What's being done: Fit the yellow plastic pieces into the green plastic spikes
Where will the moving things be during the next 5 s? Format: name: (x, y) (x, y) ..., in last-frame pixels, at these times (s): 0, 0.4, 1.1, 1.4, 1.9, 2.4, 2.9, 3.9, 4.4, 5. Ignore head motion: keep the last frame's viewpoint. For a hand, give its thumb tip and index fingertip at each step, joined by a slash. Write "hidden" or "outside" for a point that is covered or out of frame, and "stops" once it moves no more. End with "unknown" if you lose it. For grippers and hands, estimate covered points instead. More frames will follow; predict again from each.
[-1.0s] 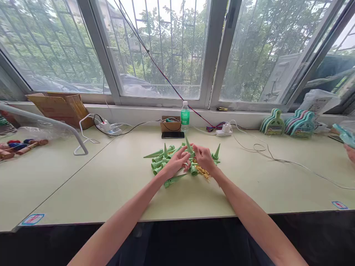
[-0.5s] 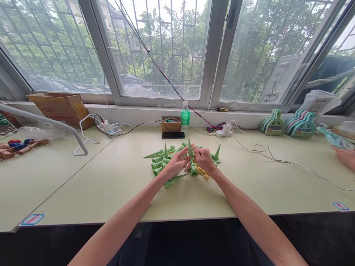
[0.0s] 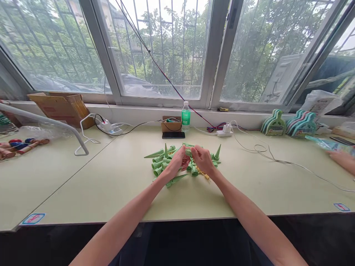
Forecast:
left hand: (185, 146)/(193, 151) (191, 150)/(191, 152) (196, 156)/(193, 151) (188, 146)/(189, 154) (186, 146)/(187, 167) (186, 147)/(189, 165) (185, 148)/(194, 166) (193, 152)/(192, 157) stops

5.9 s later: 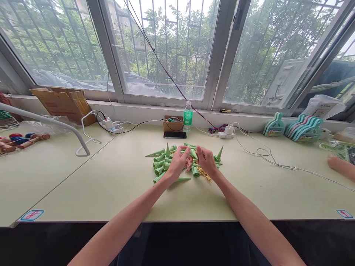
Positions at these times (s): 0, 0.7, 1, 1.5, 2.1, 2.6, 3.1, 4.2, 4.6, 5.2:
left hand: (192, 148)/(190, 150) (195, 152)/(189, 151) (196, 153)/(191, 153) (196, 154)/(191, 154) (196, 155)/(190, 154) (197, 157)/(192, 156) (198, 158)/(194, 157) (197, 158)/(193, 158) (196, 157)/(192, 154) (189, 147)/(191, 159)

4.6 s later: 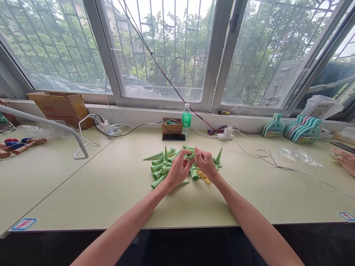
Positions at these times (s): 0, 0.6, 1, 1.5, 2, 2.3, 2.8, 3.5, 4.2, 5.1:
left hand: (195, 160)/(192, 157) (188, 150)/(190, 162) (190, 151)/(193, 162) (194, 155)/(191, 162) (196, 157)/(192, 162) (196, 159)/(191, 162) (196, 158)/(191, 162) (195, 159)/(192, 161) (193, 159)/(194, 157) (190, 150)/(189, 155)

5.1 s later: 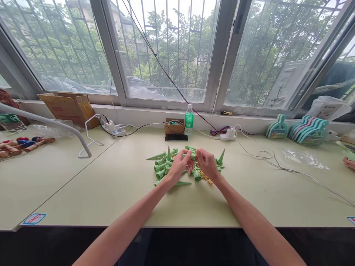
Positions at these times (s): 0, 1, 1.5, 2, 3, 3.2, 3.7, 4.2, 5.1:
left hand: (193, 151)/(192, 155) (194, 153)/(192, 155) (194, 153)/(190, 155) (196, 154)/(190, 157) (198, 157)/(192, 157) stops

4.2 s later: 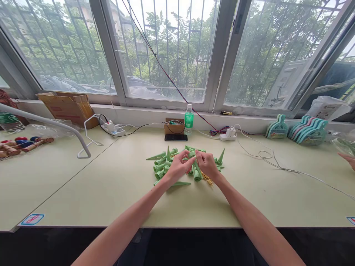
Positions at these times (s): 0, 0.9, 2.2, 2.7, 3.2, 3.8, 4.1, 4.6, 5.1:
left hand: (198, 158)/(192, 157) (198, 158)/(192, 159) (197, 159)/(192, 158) (198, 160)/(193, 160) (197, 161)/(194, 159) (187, 149)/(189, 155) (189, 150)/(193, 166) (192, 152)/(193, 160) (191, 150)/(189, 156)
right hand: (196, 151)/(202, 163) (196, 151)/(202, 163) (196, 151)/(202, 162) (196, 152)/(201, 164) (197, 151)/(203, 163) (200, 150)/(200, 160) (197, 151)/(199, 160) (196, 152)/(195, 159) (195, 152)/(195, 160)

